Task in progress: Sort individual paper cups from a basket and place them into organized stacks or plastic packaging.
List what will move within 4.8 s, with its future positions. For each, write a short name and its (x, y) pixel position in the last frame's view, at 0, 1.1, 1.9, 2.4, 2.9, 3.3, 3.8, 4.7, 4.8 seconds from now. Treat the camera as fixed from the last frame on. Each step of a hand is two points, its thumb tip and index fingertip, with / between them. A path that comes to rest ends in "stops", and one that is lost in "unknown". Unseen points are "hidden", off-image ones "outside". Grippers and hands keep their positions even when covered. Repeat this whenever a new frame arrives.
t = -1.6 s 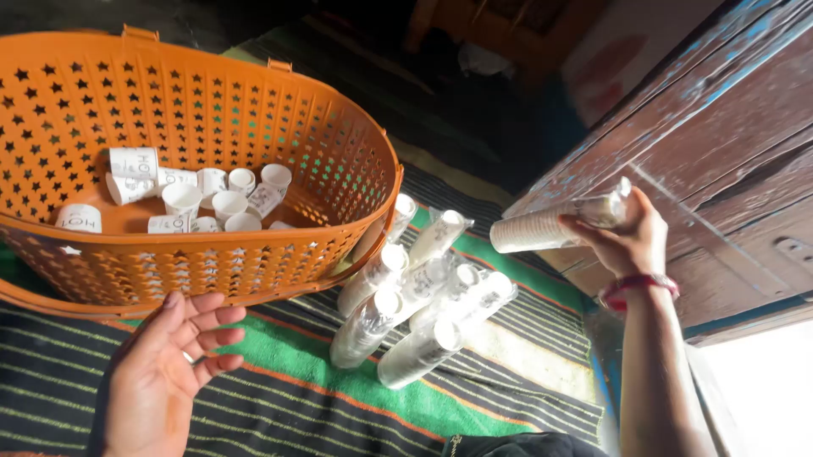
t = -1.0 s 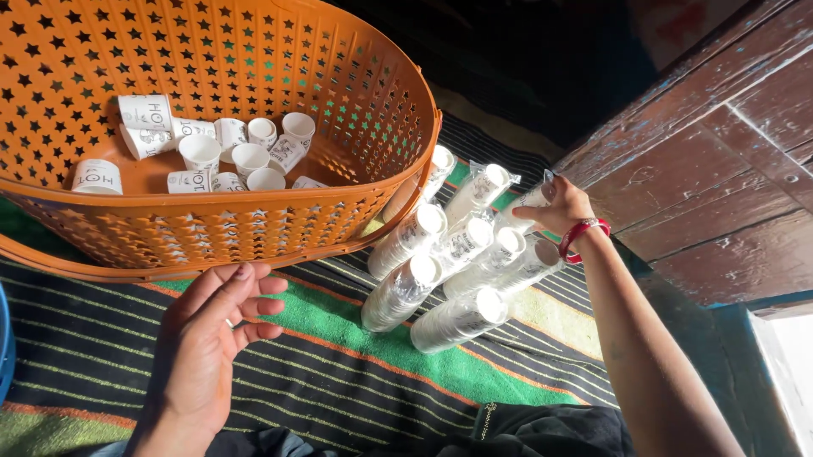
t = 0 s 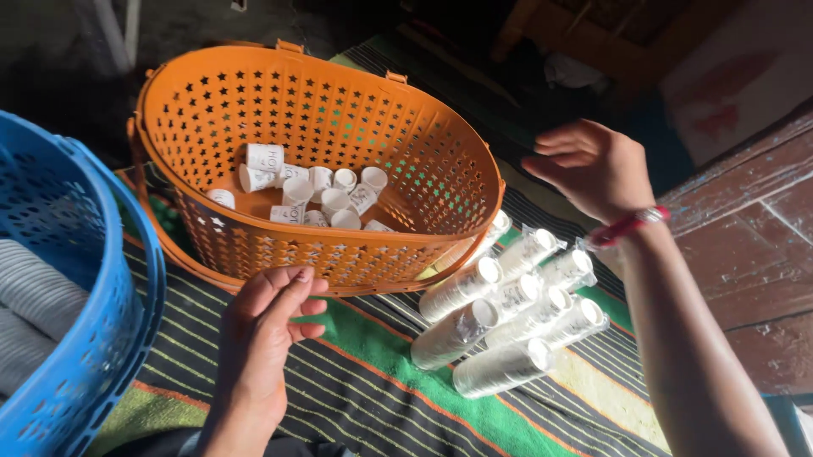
stack of nested white paper cups: hidden (290, 147) (350, 337) (344, 329) (340, 321) (350, 326) (363, 340) (337, 324) (334, 330)
white printed paper cup: hidden hidden hidden hidden hidden (417, 233) (356, 325) hidden hidden
left hand: (303, 275)/(309, 277) (303, 273)/(285, 273) (371, 335)/(375, 318) (372, 334)/(375, 314) (368, 328)/(368, 302) (371, 343)/(373, 306) (368, 339)/(379, 297) (357, 334)/(371, 292) (355, 336)/(369, 297)
right hand: (529, 166)/(544, 143) (290, 134)/(296, 109) (401, 288)/(390, 247) (381, 246)/(376, 243) (388, 224)/(387, 224) (439, 207)/(436, 191) (382, 302)/(384, 276) (412, 238)/(411, 225) (416, 237)/(414, 225)

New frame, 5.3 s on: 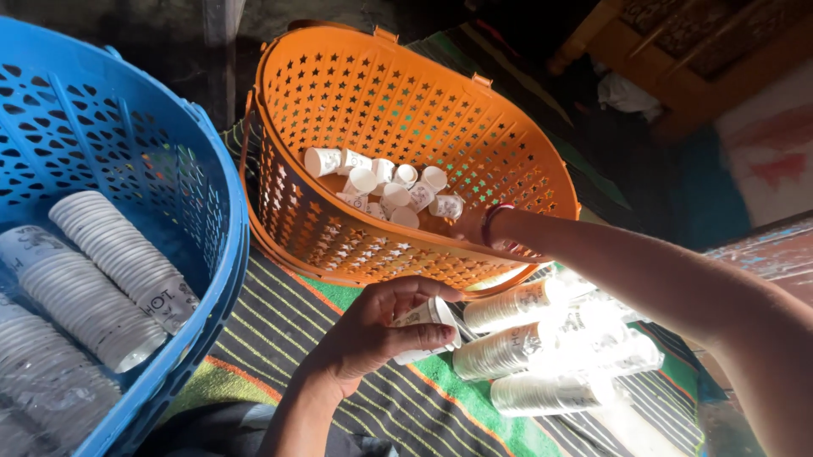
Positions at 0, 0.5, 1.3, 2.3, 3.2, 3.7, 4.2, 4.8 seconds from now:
stack of nested white paper cups: (424, 330) (427, 333) (435, 333) (421, 326) (426, 325) (442, 350) (429, 323) (420, 304)
white printed paper cup: (446, 206) (446, 206) (446, 206) (446, 206) (465, 150) (456, 295) hidden hidden
left hand: (450, 342)/(459, 304) (455, 346)/(464, 307) (454, 323)/(457, 281) (450, 314)/(454, 296) (449, 318)/(453, 287) (458, 326)/(457, 275) (445, 303)/(451, 283) (439, 290)/(444, 274)
right hand: (476, 253)/(466, 240) (462, 249)/(444, 236) (498, 321)/(475, 228) (455, 195)/(457, 199) (478, 148)/(486, 123) (485, 307)/(485, 288) (480, 196)/(480, 197) (429, 204)/(427, 182)

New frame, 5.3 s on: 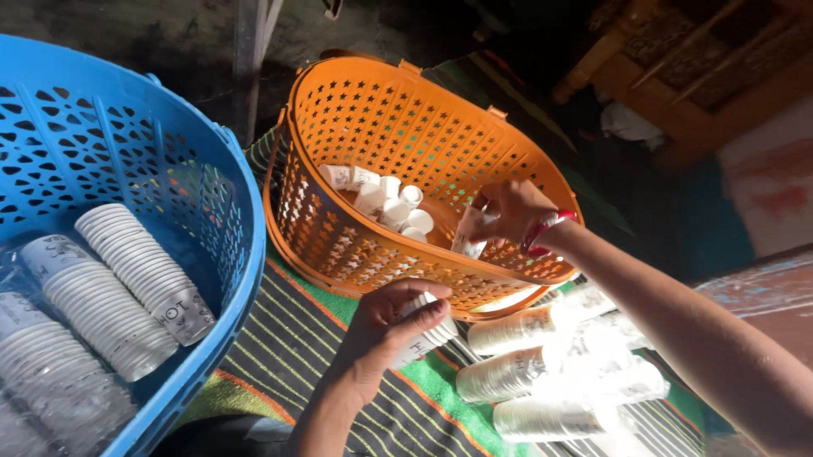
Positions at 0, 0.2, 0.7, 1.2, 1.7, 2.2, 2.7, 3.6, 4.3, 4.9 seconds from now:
stack of nested white paper cups: (422, 330) (425, 335) (430, 334) (445, 331) (440, 349) (433, 344) (427, 338) (442, 338) (434, 331) (436, 333)
white printed paper cups, nested pair: (473, 230) (498, 233) (500, 291) (484, 306) hidden hidden hidden hidden hidden hidden
left hand: (444, 315)/(445, 295) (447, 317)/(447, 300) (444, 323)/(447, 297) (451, 325)/(455, 299) (451, 327)/(462, 300) (456, 332)/(465, 306) (447, 321)/(458, 299) (451, 318)/(457, 293) (445, 313)/(455, 286) (445, 313)/(453, 286)
right hand: (469, 236)/(475, 213) (500, 244)/(514, 211) (523, 322)/(535, 287) (490, 345)/(513, 311) (498, 314)/(497, 284) (429, 255)/(415, 242) (427, 231)/(424, 225) (470, 208)/(471, 203) (413, 254)/(393, 231) (539, 246)/(524, 231)

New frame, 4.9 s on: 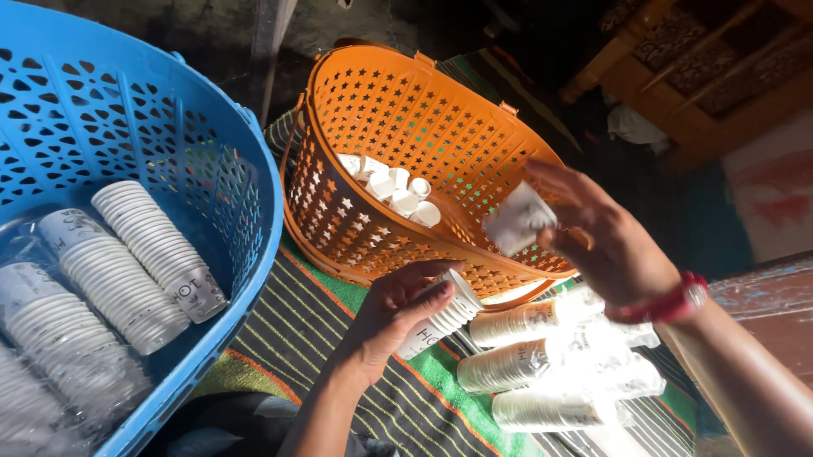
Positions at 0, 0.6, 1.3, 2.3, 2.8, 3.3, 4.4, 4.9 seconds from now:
stack of nested white paper cups: (438, 315) (449, 330) (440, 323) (448, 312) (458, 324) (455, 315) (446, 317) (445, 324)
white printed paper cup: (518, 220) (477, 313) hidden hidden hidden hidden hidden hidden
white printed paper cup: hidden hidden hidden (513, 243) (502, 282) hidden hidden hidden
white printed paper cup: hidden hidden hidden (427, 210) (427, 210) (427, 210) (439, 203) (511, 283)
left hand: (449, 296)/(456, 271) (460, 307)/(480, 278) (447, 302)/(469, 278) (455, 294)/(460, 263) (469, 306)/(481, 272) (459, 296)/(473, 264) (447, 297)/(459, 264) (450, 306)/(457, 270)
right hand: (543, 234)/(528, 220) (478, 342)/(472, 315) (399, 220)/(407, 219) (543, 245)/(539, 233) (530, 295)/(528, 275) (460, 196)/(464, 183) (456, 208)/(458, 198) (546, 298)/(539, 280)

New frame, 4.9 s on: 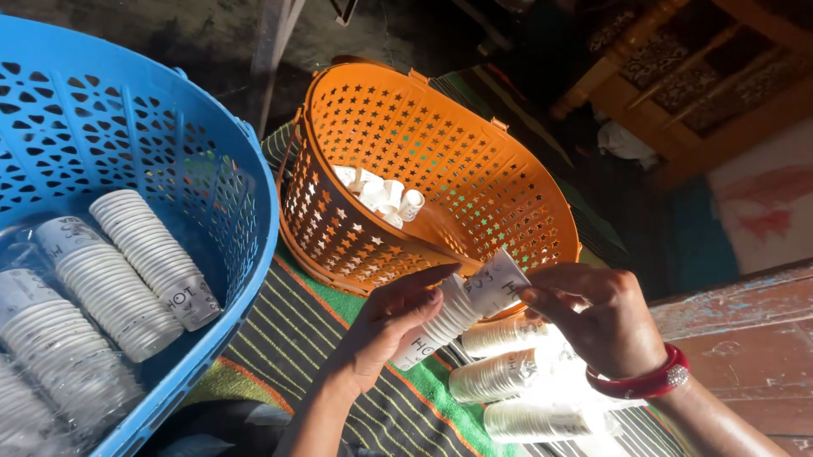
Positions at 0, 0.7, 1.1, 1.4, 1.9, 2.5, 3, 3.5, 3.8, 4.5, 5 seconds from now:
stack of nested white paper cups: (436, 322) (455, 357) (444, 339) (445, 339) (457, 341) (470, 330) (485, 338) (490, 336) (489, 331) (490, 325) (511, 319)
white printed paper cup: hidden (406, 222) (420, 228) (471, 217) (478, 313) hidden hidden hidden hidden hidden hidden
left hand: (439, 304)/(447, 272) (468, 357)/(499, 322) (461, 335)/(480, 296) (460, 340)/(479, 293) (467, 348)/(481, 280) (469, 269)/(461, 240) (331, 235)/(338, 240) (334, 235)/(335, 234) (341, 240)/(336, 237) (546, 315)/(571, 289) (416, 230)/(417, 219)
right hand: (529, 297)/(523, 281) (419, 235)/(405, 213) (417, 231)/(409, 228) (485, 220)/(482, 209) (504, 346)/(502, 324) (445, 356)/(488, 293) (477, 372)/(493, 297) (485, 374)/(494, 296) (484, 357)/(491, 293) (483, 360)/(500, 290) (514, 332)/(518, 289)

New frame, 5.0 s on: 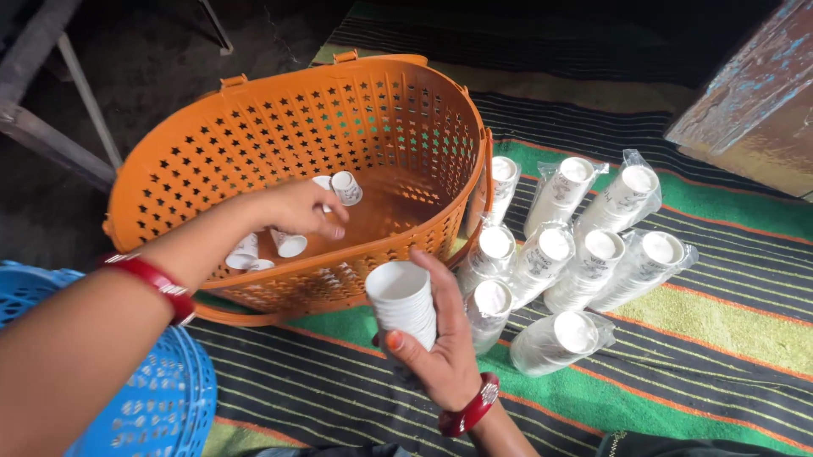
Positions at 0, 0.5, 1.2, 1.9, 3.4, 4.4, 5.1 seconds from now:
stack of nested white paper cups: (404, 308) (394, 305) (379, 333) (377, 324) (385, 321) (379, 330) (376, 317)
white printed paper cup: hidden (339, 245) (369, 310) hidden hidden hidden hidden
white printed paper cup: (346, 188) (346, 188) (346, 188) (349, 209) hidden hidden hidden
left hand: (337, 236)/(342, 218) (335, 260)/(326, 254) (386, 333)/(375, 269) (348, 199)/(356, 193) (311, 231)/(305, 226) (360, 295)/(376, 254) (282, 281)/(283, 244)
right hand: (392, 335)/(419, 256) (380, 335)/(402, 257) (360, 366)/(394, 267) (363, 360)/(381, 279) (363, 357)/(386, 273) (354, 366)/(385, 270) (358, 354)/(388, 267)

